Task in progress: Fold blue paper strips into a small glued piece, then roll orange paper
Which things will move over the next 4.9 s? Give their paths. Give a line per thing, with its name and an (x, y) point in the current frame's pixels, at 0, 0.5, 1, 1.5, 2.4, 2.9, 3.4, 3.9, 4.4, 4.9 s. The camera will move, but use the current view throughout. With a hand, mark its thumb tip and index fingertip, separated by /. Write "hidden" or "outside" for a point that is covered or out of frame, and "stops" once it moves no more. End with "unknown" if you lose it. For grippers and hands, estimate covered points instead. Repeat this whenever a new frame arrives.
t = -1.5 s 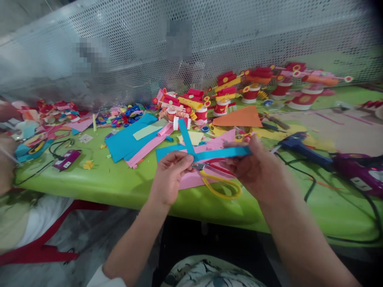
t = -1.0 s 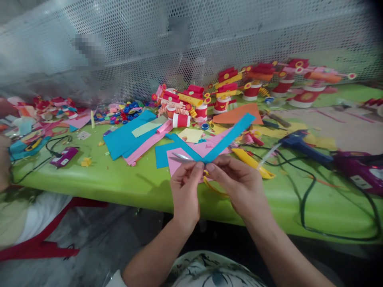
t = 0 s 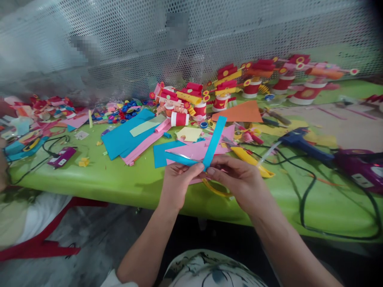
left hand: (205, 163)/(204, 162) (202, 159)/(205, 161) (205, 161)/(203, 154) (206, 162)/(203, 157) (205, 160)/(205, 156) (207, 160)/(209, 154) (211, 163)/(209, 159) (213, 162)/(208, 156) (208, 157)/(209, 159) (207, 156)/(210, 154)
right hand: (207, 171)/(206, 164) (210, 168)/(202, 162) (207, 166)/(204, 157) (204, 168)/(206, 161) (207, 164)/(207, 164) (210, 162)/(210, 163) (211, 158)/(210, 161) (209, 159)/(209, 161) (210, 158)/(210, 160) (212, 158)/(213, 157)

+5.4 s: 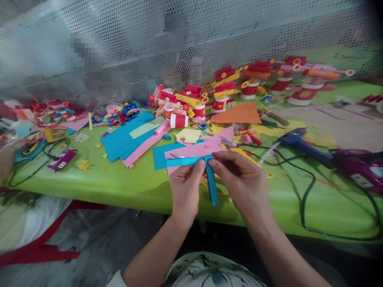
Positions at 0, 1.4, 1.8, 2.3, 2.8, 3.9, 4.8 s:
joined blue paper strips: (208, 161) (207, 160) (206, 159) (205, 160) (207, 161) (213, 168) (211, 164)
left hand: (204, 159)/(208, 159) (213, 161)/(210, 154) (213, 164)/(212, 156) (204, 156)/(204, 155) (206, 157)/(204, 154) (209, 164)/(206, 162) (207, 164)/(206, 167)
right hand: (209, 161)/(213, 155) (211, 161)/(212, 156) (213, 159)/(214, 153) (211, 162)/(209, 154) (208, 166)/(211, 157) (210, 170)/(212, 163) (206, 168)/(206, 166)

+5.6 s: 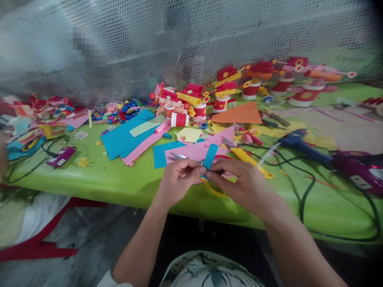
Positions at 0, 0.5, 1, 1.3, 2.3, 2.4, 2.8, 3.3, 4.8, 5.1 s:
left hand: (208, 169)/(203, 171) (195, 159)/(197, 162) (205, 168)/(203, 168) (204, 166)/(202, 164) (207, 166)/(204, 164) (207, 166)/(205, 162) (207, 166)/(207, 167) (206, 165)/(206, 162) (210, 170)/(209, 169) (206, 164)/(206, 171)
right hand: (208, 172)/(207, 176) (198, 172)/(201, 168) (206, 171)/(206, 173) (206, 170)/(204, 169) (211, 172)/(205, 162) (212, 170)/(207, 162) (207, 170)/(206, 164) (206, 172)/(206, 165) (209, 164)/(210, 169) (207, 166)/(207, 168)

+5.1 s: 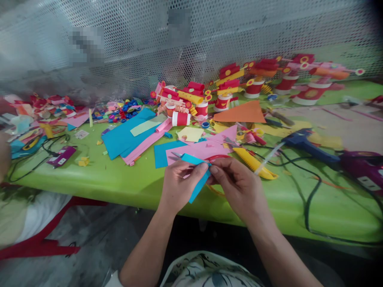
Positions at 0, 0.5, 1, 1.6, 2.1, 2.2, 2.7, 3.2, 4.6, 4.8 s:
joined blue paper strips: (205, 166) (205, 165) (211, 163) (217, 173) (214, 173) (213, 173) (210, 168) (214, 165) (204, 189) (203, 190)
left hand: (208, 165)/(208, 171) (212, 169)/(210, 172) (213, 171)/(212, 168) (217, 168)/(212, 159) (214, 168)/(212, 166) (212, 167)/(211, 166) (210, 166)/(212, 167) (211, 169)/(216, 163) (212, 175)/(214, 166) (206, 180)/(215, 173)
right hand: (210, 167)/(210, 169) (212, 169)/(213, 171) (215, 165)/(216, 167) (216, 171)/(215, 170) (216, 169)/(211, 168) (220, 168)/(211, 170) (210, 172)/(210, 170) (215, 166)/(214, 167) (209, 175)/(215, 185) (207, 181)/(208, 187)

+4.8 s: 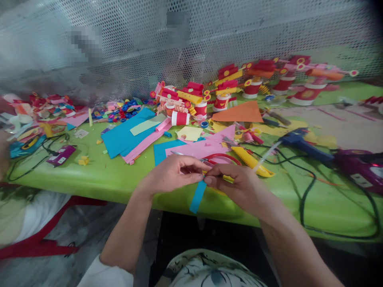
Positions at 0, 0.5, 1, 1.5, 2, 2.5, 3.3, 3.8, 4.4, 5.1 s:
joined blue paper strips: (202, 187) (200, 161) (204, 158) (207, 160) (207, 160) (206, 166) (205, 163) (206, 162) (208, 164) (211, 158)
left hand: (205, 177)/(214, 171) (196, 157)/(195, 153) (202, 160)/(198, 158) (207, 164)/(204, 163) (204, 160)/(204, 162) (204, 158)/(201, 158) (209, 163)/(207, 159) (212, 162)/(211, 160) (212, 162)/(211, 162) (219, 170)/(213, 163)
right hand: (206, 178)/(207, 184) (237, 147)/(227, 147) (205, 163)/(204, 161) (206, 166)/(210, 169) (208, 168)/(207, 161) (212, 169)/(205, 162) (210, 167)/(210, 161) (212, 167)/(211, 162) (214, 164)/(212, 162) (216, 160)/(216, 160)

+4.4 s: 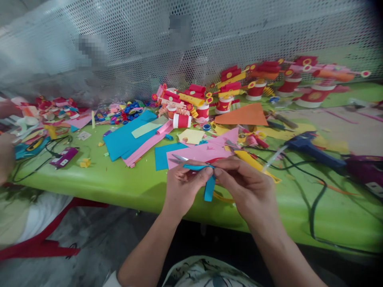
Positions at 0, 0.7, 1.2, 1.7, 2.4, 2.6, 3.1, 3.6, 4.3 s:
joined blue paper strips: (209, 170) (213, 164) (211, 164) (210, 166) (215, 164) (214, 165) (214, 166) (212, 166) (211, 162)
left hand: (213, 169)/(213, 168) (221, 176)/(215, 169) (211, 165)/(209, 166) (210, 163)/(206, 166) (216, 172)/(210, 161) (211, 167)/(211, 165) (212, 162)/(210, 168) stops
right hand: (215, 170)/(214, 168) (217, 166)/(218, 165) (217, 166)/(218, 167) (220, 164)/(212, 157) (220, 163)/(221, 161) (218, 164)/(220, 163) (219, 165)/(222, 165) (215, 166)/(217, 165) (210, 170)/(214, 165)

